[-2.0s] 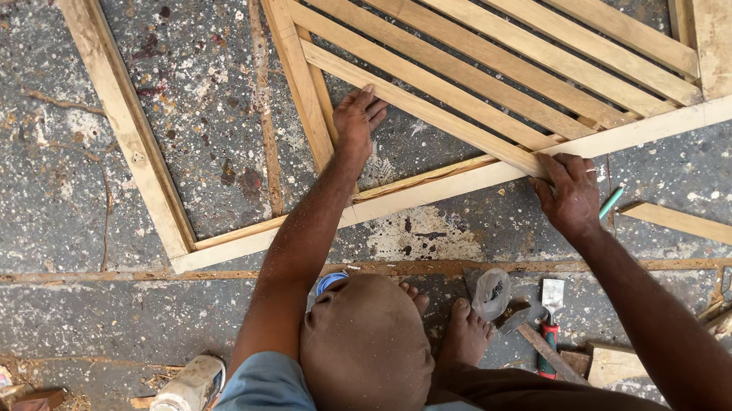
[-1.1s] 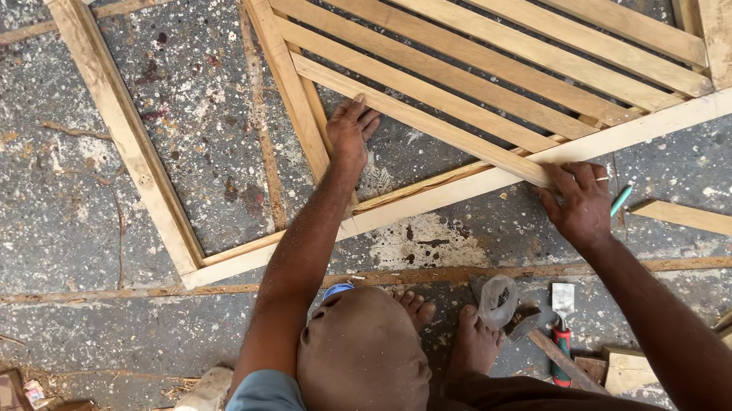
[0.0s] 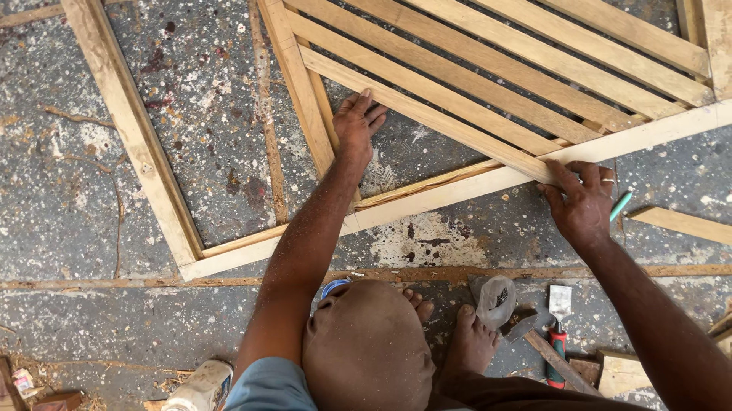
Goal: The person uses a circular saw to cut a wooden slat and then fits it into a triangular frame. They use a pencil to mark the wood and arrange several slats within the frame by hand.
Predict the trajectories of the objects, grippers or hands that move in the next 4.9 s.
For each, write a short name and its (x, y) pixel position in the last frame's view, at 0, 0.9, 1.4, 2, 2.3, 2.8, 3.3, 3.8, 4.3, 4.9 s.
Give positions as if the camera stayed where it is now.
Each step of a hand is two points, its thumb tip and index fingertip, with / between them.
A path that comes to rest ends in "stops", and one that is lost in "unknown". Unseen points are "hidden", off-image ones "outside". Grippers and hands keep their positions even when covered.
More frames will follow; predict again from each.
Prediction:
long pale wooden slat with one angled end: (428, 116) (434, 121) (432, 117) (411, 120) (411, 124) (395, 144) (372, 101) (384, 73) stops
short wooden slat offcut: (689, 225) (689, 225) (689, 225) (689, 225) (719, 257) (630, 198) (349, 61) (327, 25) (330, 28) (320, 24)
left hand: (369, 89)/(370, 92) (372, 89)/(371, 94) (366, 88)/(370, 92) (364, 95)/(364, 99) (363, 97)/(365, 101) (342, 118)/(342, 113) (336, 82)/(344, 84) (355, 62)/(361, 66) stops
right hand: (540, 190)/(551, 164) (546, 193)/(556, 166) (547, 193)/(554, 165) (647, 203)/(642, 182) (704, 255)/(714, 231) (622, 231)/(652, 198) (364, 79)/(352, 48) (343, 35)/(327, 8) (342, 40)/(331, 15) (341, 37)/(331, 14)

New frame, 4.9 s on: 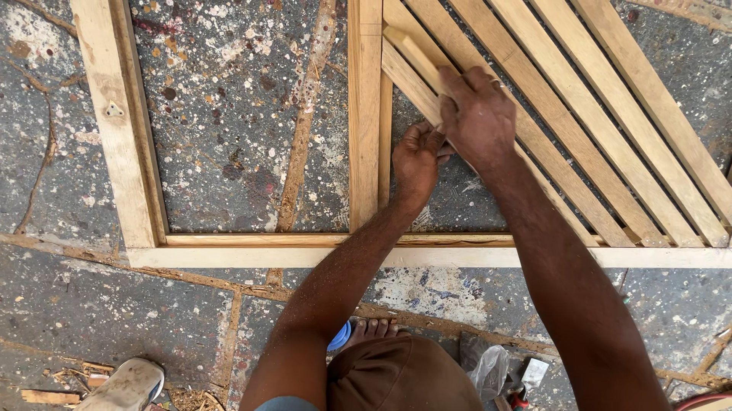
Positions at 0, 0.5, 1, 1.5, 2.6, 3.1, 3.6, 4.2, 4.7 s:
long pale wooden slat with one angled end: (471, 151) (474, 159) (473, 159) (483, 178) (457, 251) (373, 231) (340, 228) (347, 230) (352, 216)
long wooden slat with two angled ends: (519, 128) (519, 128) (519, 128) (519, 128) (519, 128) (519, 128) (519, 128) (456, 212) (460, 187)
short wooden slat offcut: (435, 78) (509, 74) (509, 104) (521, 175) (441, 315) stops
left hand: (441, 129)/(445, 129) (442, 129)/(445, 133) (440, 129)/(444, 133) (438, 135)/(441, 138) (414, 199)/(412, 201) (327, 200)/(331, 203) (280, 188)/(273, 181) (260, 185)/(261, 176) (267, 168)/(269, 157)
right hand: (446, 97)/(449, 68) (517, 93)/(523, 64) (512, 124)/(522, 101) (518, 186)/(532, 165) (483, 333)/(495, 317) (456, 333)/(473, 311) (448, 326)/(461, 305) (479, 224)/(492, 200) (477, 186)/(476, 162)

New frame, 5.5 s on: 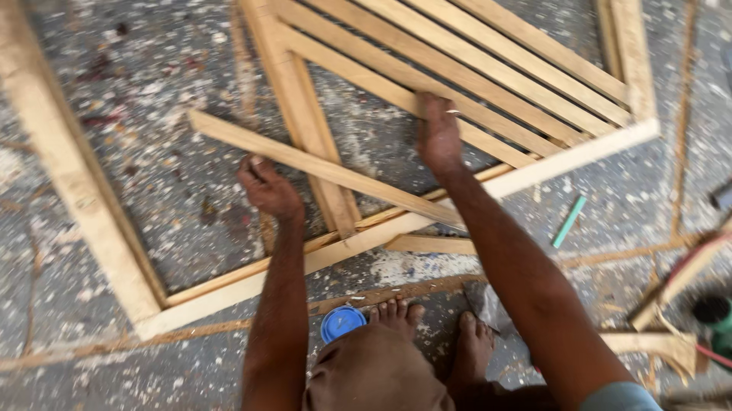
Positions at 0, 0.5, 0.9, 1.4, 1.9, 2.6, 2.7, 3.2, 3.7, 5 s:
long pale wooden slat with one angled end: (327, 170) (314, 172) (330, 171) (326, 162) (275, 158) (269, 167) (273, 165) (83, 264) (106, 380) hidden
long wooden slat with two angled ends: (403, 99) (397, 101) (412, 108) (411, 112) (411, 112) (412, 116) (415, 114) (426, 119) (257, 206) (244, 197)
clear plastic bag of nails: (485, 304) (485, 304) (485, 304) (485, 304) (485, 304) (485, 304) (485, 304) (485, 304) (485, 304) (469, 313)
left hand: (251, 153)/(248, 148) (256, 162)/(259, 158) (259, 163)/(259, 158) (255, 160)/(252, 154) (260, 159)/(237, 160) (219, 159)/(198, 158) (216, 156)/(198, 155) outside/(11, 265) (35, 394)/(37, 385) (229, 258)/(222, 250)
right hand: (420, 118)/(420, 88) (540, 165)/(542, 151) (480, 161)/(485, 141) (421, 205)/(424, 183) (364, 234)/(364, 207) (464, 157)/(470, 132) (465, 158)/(471, 132) (476, 172)/(485, 149) (323, 245)/(321, 221) (484, 323)/(474, 314)

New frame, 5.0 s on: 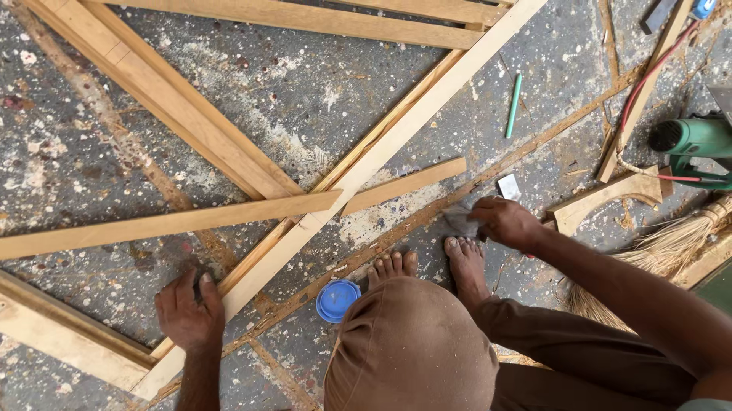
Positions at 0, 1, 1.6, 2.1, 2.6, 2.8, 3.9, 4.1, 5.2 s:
long darker wooden slat: (286, 15) (286, 15) outside outside outside outside outside outside outside
clear plastic bag of nails: (461, 219) (582, 121) (592, 110) (600, 101) stops
left hand: (203, 273)/(191, 269) (223, 255)/(217, 258) (342, 225)/(326, 221) (274, 12)/outside outside outside (343, 9)/outside (359, 8)/outside (369, 14)/outside
right hand: (477, 224)/(465, 219) (606, 110)/(594, 96) (498, 15)/(490, 1) (483, 15)/outside outside (460, 2)/outside outside outside outside

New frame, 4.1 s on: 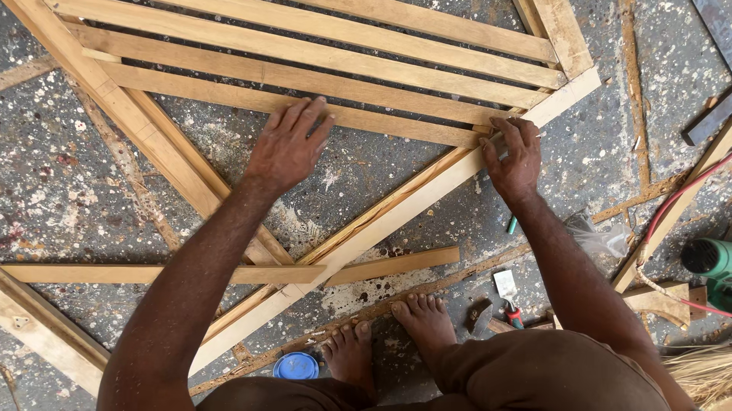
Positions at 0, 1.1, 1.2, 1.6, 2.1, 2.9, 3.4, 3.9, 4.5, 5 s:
long darker wooden slat: (292, 106) (311, 113) (308, 111) (305, 115) (325, 150) stops
green pencil: (514, 220) (514, 220) (514, 220) (514, 220) (514, 220) (535, 195) (520, 189) (522, 214) (513, 238) (526, 204)
left hand: (323, 144)/(331, 113) (334, 148)/(333, 107) (323, 144)/(318, 106) (319, 154)/(309, 115) (324, 155)/(311, 119) (406, 134)/(408, 132) (405, 137)/(405, 136) (279, 187)/(266, 158) (216, 302)/(202, 262) (256, 285)/(246, 250)
right hand: (484, 140)/(494, 120) (493, 132)/(494, 119) (492, 131)/(494, 119) (488, 134)/(491, 121) (527, 161)/(527, 146) (533, 198)/(524, 187) (503, 189)/(517, 187) (506, 216)/(504, 210) (499, 239)/(498, 234) (512, 208)/(513, 196)

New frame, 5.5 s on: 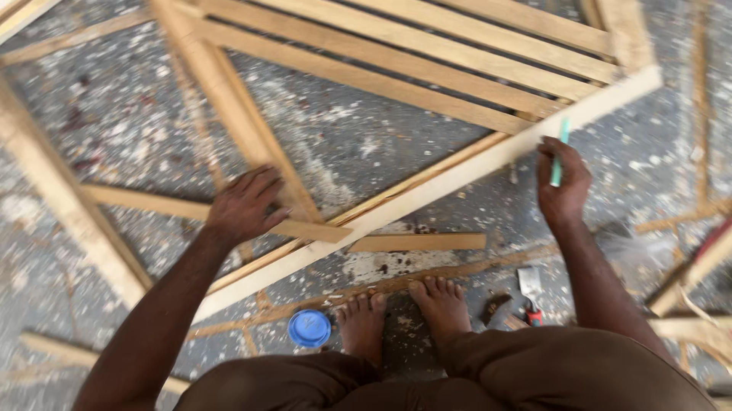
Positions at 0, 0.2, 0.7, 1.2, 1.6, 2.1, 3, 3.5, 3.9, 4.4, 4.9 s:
long wooden slat with two angled ends: (213, 212) (213, 212) (213, 212) (213, 212) (213, 212) (213, 212) (213, 212) (220, 218) (286, 182) (357, 130) (359, 101)
green pencil: (559, 152) (549, 154) (539, 180) (534, 203) (531, 204) (530, 206) (529, 213) (517, 210) (480, 224) (471, 191) (491, 141)
left hand: (288, 212)/(279, 182) (289, 211)/(280, 180) (272, 225)/(263, 191) (262, 253)/(255, 210) (255, 254)/(253, 214) (256, 253)/(255, 214) (254, 254)/(254, 218) (211, 236)/(213, 210) (275, 199)/(291, 181) (346, 142)/(365, 123) (355, 120)/(366, 88)
right hand: (543, 155)/(544, 145) (538, 155)/(539, 149) (528, 170)/(529, 167) (525, 191)/(525, 183) (522, 193)/(522, 184) (521, 195)/(521, 185) (520, 201)/(520, 190) (509, 199)/(507, 193) (470, 213)/(472, 200) (461, 198)/(466, 172) (480, 154)/(484, 132)

